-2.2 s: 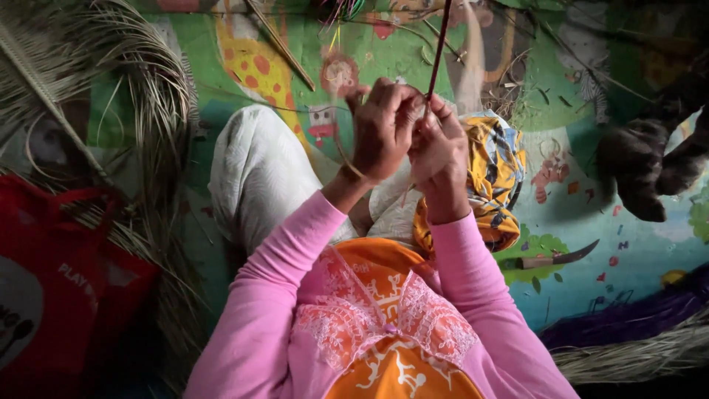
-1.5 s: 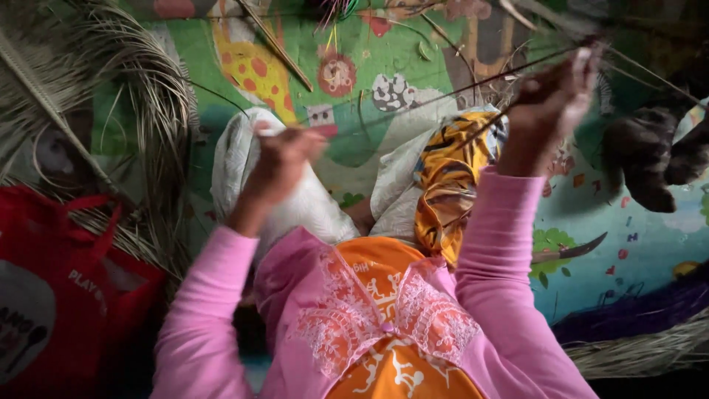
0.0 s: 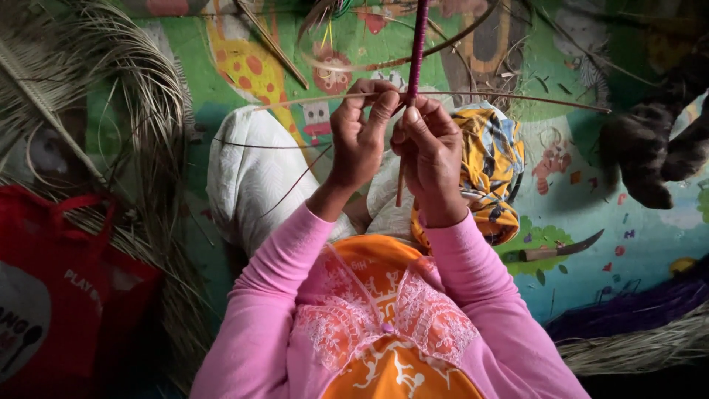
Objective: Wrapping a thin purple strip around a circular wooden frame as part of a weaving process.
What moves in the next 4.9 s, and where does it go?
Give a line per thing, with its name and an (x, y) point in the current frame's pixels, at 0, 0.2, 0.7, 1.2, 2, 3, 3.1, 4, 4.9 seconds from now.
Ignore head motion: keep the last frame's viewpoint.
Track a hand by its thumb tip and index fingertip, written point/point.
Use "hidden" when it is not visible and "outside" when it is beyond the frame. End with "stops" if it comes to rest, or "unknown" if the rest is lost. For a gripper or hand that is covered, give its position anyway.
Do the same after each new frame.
wooden hoop frame with purple-wrapped stick: (418, 53) (412, 52) (414, 53) (393, 62) (390, 64) (407, 62) (417, 57) (395, 61) (389, 55)
thin purple strip: (310, 147) (308, 148) (375, 136) (342, 158) (342, 160) (380, 133) (384, 127) (384, 127) (316, 105)
left hand: (392, 93)/(395, 96) (387, 97)/(392, 100) (368, 97)/(374, 111) (385, 124)/(383, 132) (392, 123)/(385, 129) (376, 113)/(369, 104) (363, 117)/(365, 95) (373, 140)/(379, 139) (396, 118)/(396, 113)
right hand: (410, 111)/(409, 102) (406, 114)/(404, 107) (408, 122)/(408, 114) (399, 132)/(400, 121) (400, 131)/(400, 120) (403, 125)/(404, 118) (408, 118)/(409, 111) (398, 122)/(402, 115) (401, 119)/(408, 107)

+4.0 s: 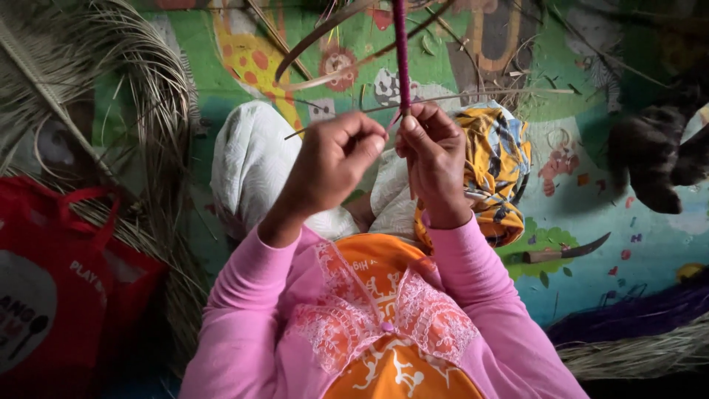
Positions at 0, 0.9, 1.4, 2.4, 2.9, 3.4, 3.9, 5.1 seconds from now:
wooden hoop frame with purple-wrapped stick: (402, 58) (397, 52) (402, 56) (396, 56) (400, 56) (432, 53) (524, 37) (422, 55)
thin purple strip: (390, 124) (322, 101) (320, 123) (329, 122) (331, 123) (395, 99) (323, 80) (301, 51)
left hand: (378, 138)/(385, 136) (402, 115)/(402, 110) (408, 110)/(406, 105) (392, 104)/(388, 105) (386, 104)/(382, 108) (376, 107)/(375, 111) (71, 125)/(60, 112) (410, 96)/(409, 93)
right hand: (404, 120)/(408, 113) (408, 117)/(414, 105) (396, 122)/(409, 105) (402, 124)/(399, 96) (407, 118)/(413, 98) (431, 110)/(438, 80) (491, 88)/(507, 60) (426, 110)/(415, 116)

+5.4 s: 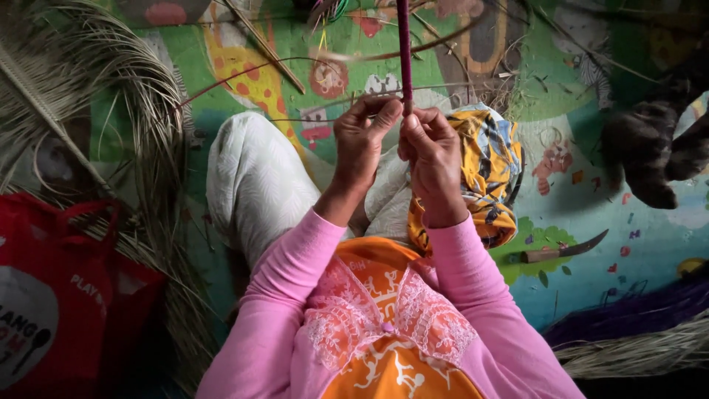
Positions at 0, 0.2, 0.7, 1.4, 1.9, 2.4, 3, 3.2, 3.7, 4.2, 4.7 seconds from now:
wooden hoop frame with purple-wrapped stick: (405, 61) (403, 62) (387, 66) (396, 63) (402, 63) (393, 62) (387, 62) (388, 62) (401, 63) (395, 62) (406, 65)
thin purple strip: (288, 60) (288, 59) (281, 60) (283, 71) (276, 75) (277, 78) (278, 80) (276, 78) (276, 72) (275, 80) (277, 80)
left hand: (400, 103)/(397, 98) (403, 107)/(399, 101) (393, 101)/(394, 105) (394, 105)/(394, 111) (396, 107)/(391, 114) (389, 102)/(387, 107) (387, 102)/(385, 105) (385, 99)/(383, 103) (394, 104)/(389, 111) (386, 105)/(384, 106) (395, 107)/(395, 110)
right hand: (409, 119)/(408, 114) (404, 122)/(407, 112) (409, 124)/(400, 124) (399, 129)/(400, 126) (403, 124)/(403, 125) (403, 124)/(397, 116) (398, 129)/(397, 103) (403, 129)/(389, 130) (394, 128)/(398, 123) (401, 124)/(399, 130) (392, 127)/(398, 129)

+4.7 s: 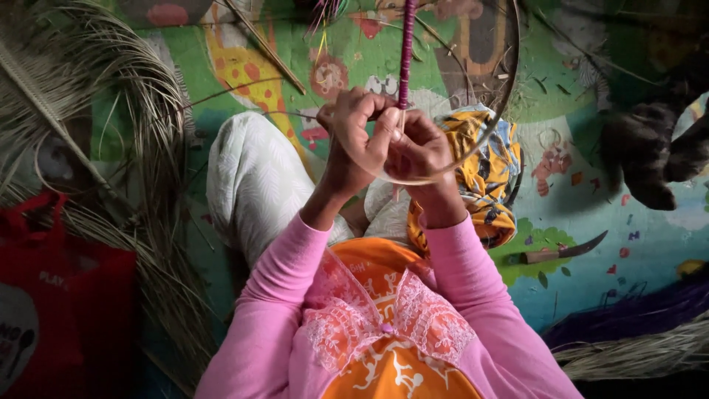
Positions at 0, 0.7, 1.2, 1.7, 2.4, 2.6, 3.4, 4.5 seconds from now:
wooden hoop frame with purple-wrapped stick: (405, 64) (403, 62) (400, 59) (394, 63) (422, 58) (450, 46) (472, 48) (466, 63)
thin purple strip: (277, 79) (269, 87) (261, 94) (269, 98) (278, 130) (370, 104) (337, 55) (330, 72)
left hand: (395, 106)/(395, 109) (395, 105)/(393, 106) (395, 105)/(389, 110) (392, 105)/(390, 110) (390, 112)/(384, 116) (318, 118)/(317, 124) (421, 198)/(413, 144) (411, 128)/(402, 120)
right hand: (392, 127)/(397, 128) (394, 124)/(397, 126) (400, 124)/(401, 117) (395, 124)/(404, 105) (413, 115)/(415, 111) (433, 96)/(441, 83) (443, 100)/(453, 87) (430, 119)/(432, 103)

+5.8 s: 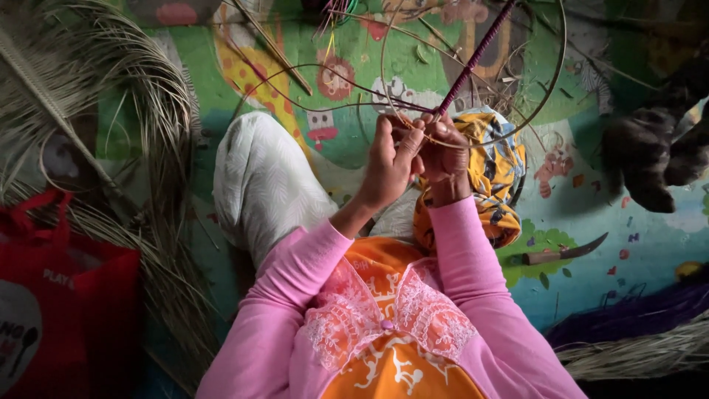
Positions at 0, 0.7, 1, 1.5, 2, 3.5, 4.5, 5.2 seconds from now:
wooden hoop frame with purple-wrapped stick: (470, 67) (477, 69) (479, 69) (476, 70) (471, 71) (442, 64) (435, 66) (439, 59)
left hand: (419, 128)/(413, 127) (418, 133)/(412, 130) (418, 132)/(414, 128) (418, 132)/(411, 128) (417, 134)/(410, 129) (406, 127)/(400, 127) (411, 133)/(402, 130) (356, 111)/(356, 108)
right hand: (434, 127)/(434, 116) (435, 133)/(435, 123) (437, 131)/(436, 123) (437, 130)/(436, 121) (432, 131)/(434, 117) (420, 122)/(419, 109) (415, 121)/(413, 109) (429, 101)/(431, 92)

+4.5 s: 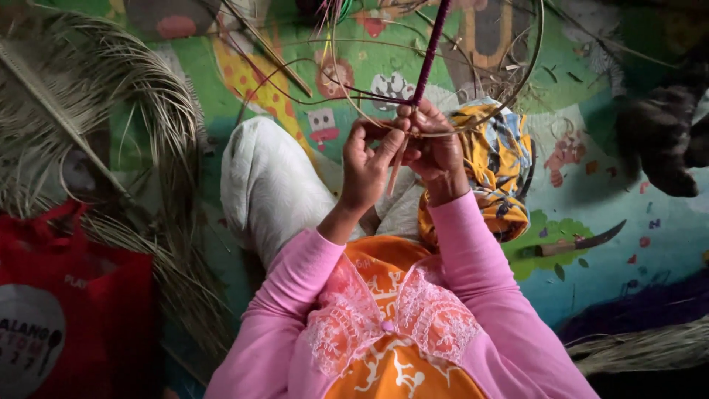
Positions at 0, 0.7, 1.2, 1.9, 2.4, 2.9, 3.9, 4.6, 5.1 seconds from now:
wooden hoop frame with purple-wrapped stick: (429, 61) (434, 53) (411, 62) (386, 68) (389, 63) (440, 45) (428, 49) (418, 59) (413, 64)
thin purple strip: (321, 75) (334, 71) (324, 91) (318, 58) (301, 78) (387, 91) (327, 72) (319, 76) (320, 72)
left hand: (407, 131)/(398, 128) (350, 113)/(350, 109) (396, 104)/(401, 88) (395, 104)/(389, 114) (401, 103)/(389, 120) (344, 86)/(335, 86) (386, 124)/(384, 106) (403, 111)/(383, 97) (407, 111)/(383, 106)
right hand: (414, 117)/(411, 105) (426, 96)/(428, 87) (412, 105)/(411, 102) (397, 114)/(401, 112) (398, 116)/(403, 99) (438, 86)/(440, 75) (424, 96)/(428, 85) (424, 111)/(421, 95) (420, 115)/(415, 106)

